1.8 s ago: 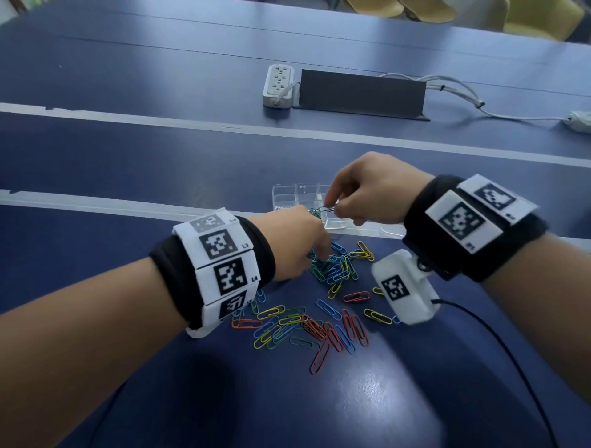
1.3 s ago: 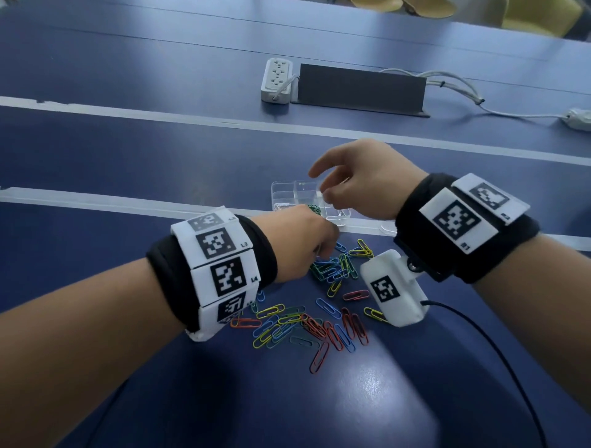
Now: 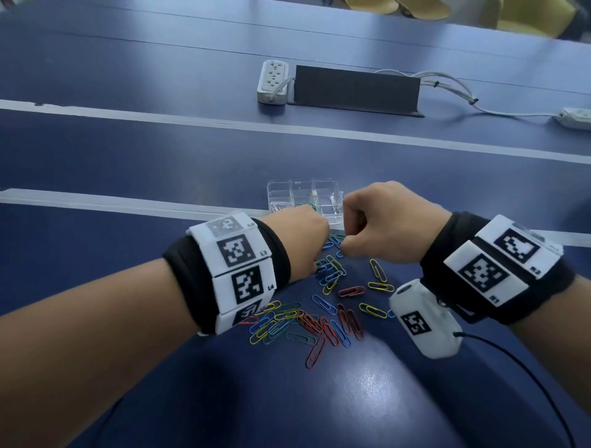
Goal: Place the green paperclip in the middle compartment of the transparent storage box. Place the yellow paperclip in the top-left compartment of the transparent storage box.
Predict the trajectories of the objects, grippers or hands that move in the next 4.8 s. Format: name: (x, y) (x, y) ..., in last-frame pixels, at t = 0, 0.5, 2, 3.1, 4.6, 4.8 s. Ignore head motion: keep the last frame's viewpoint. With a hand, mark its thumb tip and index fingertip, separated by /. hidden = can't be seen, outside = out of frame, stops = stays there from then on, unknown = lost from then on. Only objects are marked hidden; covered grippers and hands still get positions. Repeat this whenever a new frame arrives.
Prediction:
green paperclip: (327, 235) (317, 201) hidden hidden hidden hidden
left hand: (319, 258)/(311, 256) (302, 252)/(303, 255) (259, 235)/(266, 230) (236, 247)/(246, 261) (261, 235)/(244, 252) (259, 267)/(271, 286)
right hand: (344, 243)/(355, 239) (334, 202)/(318, 205) (281, 263)/(269, 265) (274, 288)/(274, 292) (291, 306)/(313, 305) (302, 257)/(326, 278)

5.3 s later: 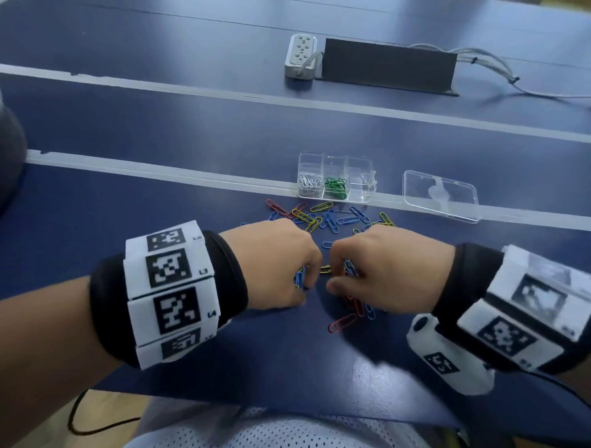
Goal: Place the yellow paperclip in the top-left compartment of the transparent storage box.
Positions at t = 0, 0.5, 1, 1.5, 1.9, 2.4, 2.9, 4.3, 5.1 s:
yellow paperclip: hidden hidden hidden hidden hidden hidden hidden (295, 235) (300, 222)
left hand: (314, 294)/(315, 285) (295, 282)/(287, 279) (302, 270)/(295, 262) (292, 267)/(285, 267) (326, 212)/(318, 215) (347, 170)/(354, 170) (342, 154)/(367, 148) (292, 233)/(294, 228) (297, 207)/(304, 210)
right hand: (323, 276)/(333, 274) (320, 274)/(336, 271) (365, 151)/(379, 170) (342, 166)/(323, 161) (351, 158)/(334, 159) (375, 170)/(358, 168) (374, 182)/(355, 181) (301, 204)/(303, 205) (330, 199)/(320, 199)

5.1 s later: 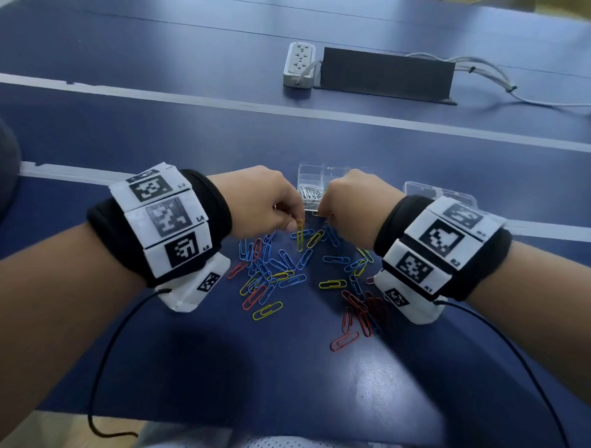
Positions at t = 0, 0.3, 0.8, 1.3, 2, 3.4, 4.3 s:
yellow paperclip: (300, 236) (292, 219) hidden hidden hidden hidden hidden
left hand: (297, 221)/(305, 224) (287, 208)/(304, 218) (282, 211)/(294, 221) (315, 238)/(301, 237) (292, 235)/(295, 239) (297, 149)/(307, 143) (298, 217)/(296, 224)
right hand: (330, 212)/(321, 212) (333, 206)/(321, 217) (325, 222)/(327, 228) (331, 209)/(324, 209) (319, 207)/(304, 213) (323, 167)/(309, 148) (386, 233)/(375, 228)

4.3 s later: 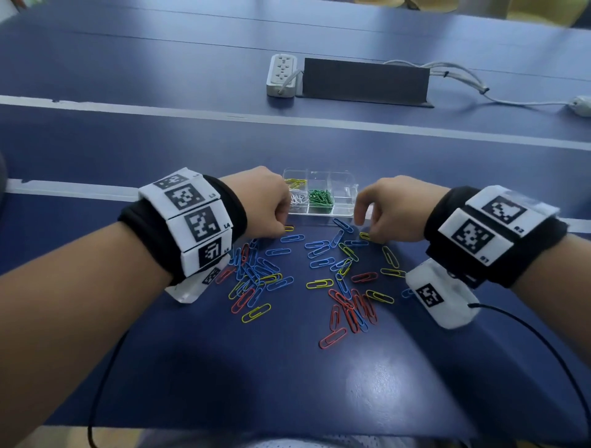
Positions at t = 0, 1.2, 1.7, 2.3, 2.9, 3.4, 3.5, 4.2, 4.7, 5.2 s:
left hand: (283, 221)/(281, 227) (349, 245)/(352, 244) (356, 208)/(339, 223) (300, 170)/(298, 174) (290, 182)/(283, 186) (358, 250)/(337, 247) (370, 255)/(339, 250) (348, 233)/(354, 238) (336, 279)/(329, 271) (327, 264)/(324, 265)
right hand: (369, 232)/(358, 228) (373, 247)/(364, 247) (392, 224)/(386, 236) (305, 162)/(297, 153) (328, 167)/(312, 167) (383, 254)/(382, 248) (382, 253)/(379, 249) (389, 275)/(371, 276) (377, 276)/(369, 283) (375, 275)/(359, 273)

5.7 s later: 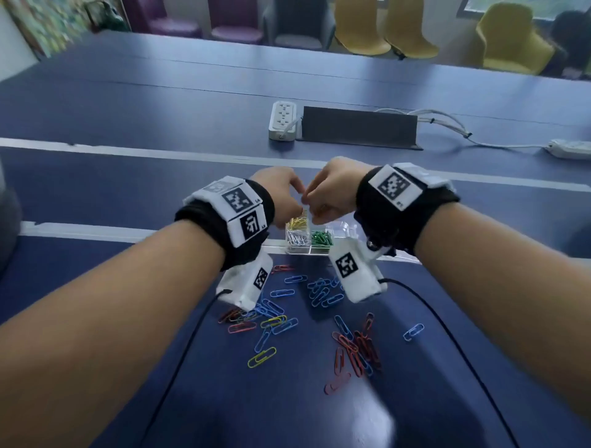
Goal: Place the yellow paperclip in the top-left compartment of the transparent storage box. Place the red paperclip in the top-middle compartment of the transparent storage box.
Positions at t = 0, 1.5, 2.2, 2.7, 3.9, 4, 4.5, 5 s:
yellow paperclip: (261, 357) (261, 357) (261, 357) (261, 357) (312, 269) (312, 264) (305, 212) hidden
left hand: (299, 209)/(308, 196) (272, 209)/(291, 196) (249, 311)/(244, 309) (233, 291)/(248, 296) (250, 303)/(264, 298) (248, 306)/(261, 306) (242, 309)/(240, 309) (283, 214)/(296, 213)
right hand: (310, 211)/(304, 204) (311, 213)/(289, 218) (268, 312)/(259, 316) (271, 333)/(260, 339) (297, 263)/(288, 261) (298, 258)/(290, 257) (293, 207)/(295, 207) (316, 211)/(312, 213)

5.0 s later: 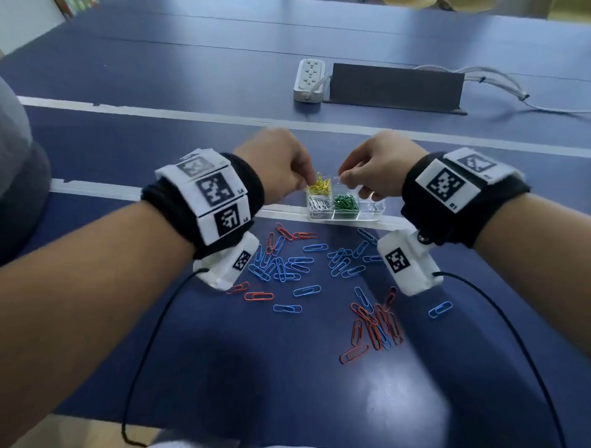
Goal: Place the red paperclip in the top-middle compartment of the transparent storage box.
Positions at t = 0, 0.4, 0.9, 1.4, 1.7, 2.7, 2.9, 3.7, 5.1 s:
left hand: (305, 177)/(319, 178) (314, 163)/(329, 163) (306, 203)/(305, 206) (282, 228)/(289, 229) (282, 225)/(280, 225) (279, 251)/(274, 246) (277, 244)/(269, 243) (242, 271)/(231, 273) (334, 162)/(343, 168)
right hand: (341, 176)/(336, 179) (371, 180)/(359, 186) (369, 208)/(358, 214) (298, 219)/(294, 220) (300, 231)/(291, 224) (359, 307)/(364, 296) (346, 311)/(355, 303) (315, 283)/(309, 290) (345, 176)/(342, 177)

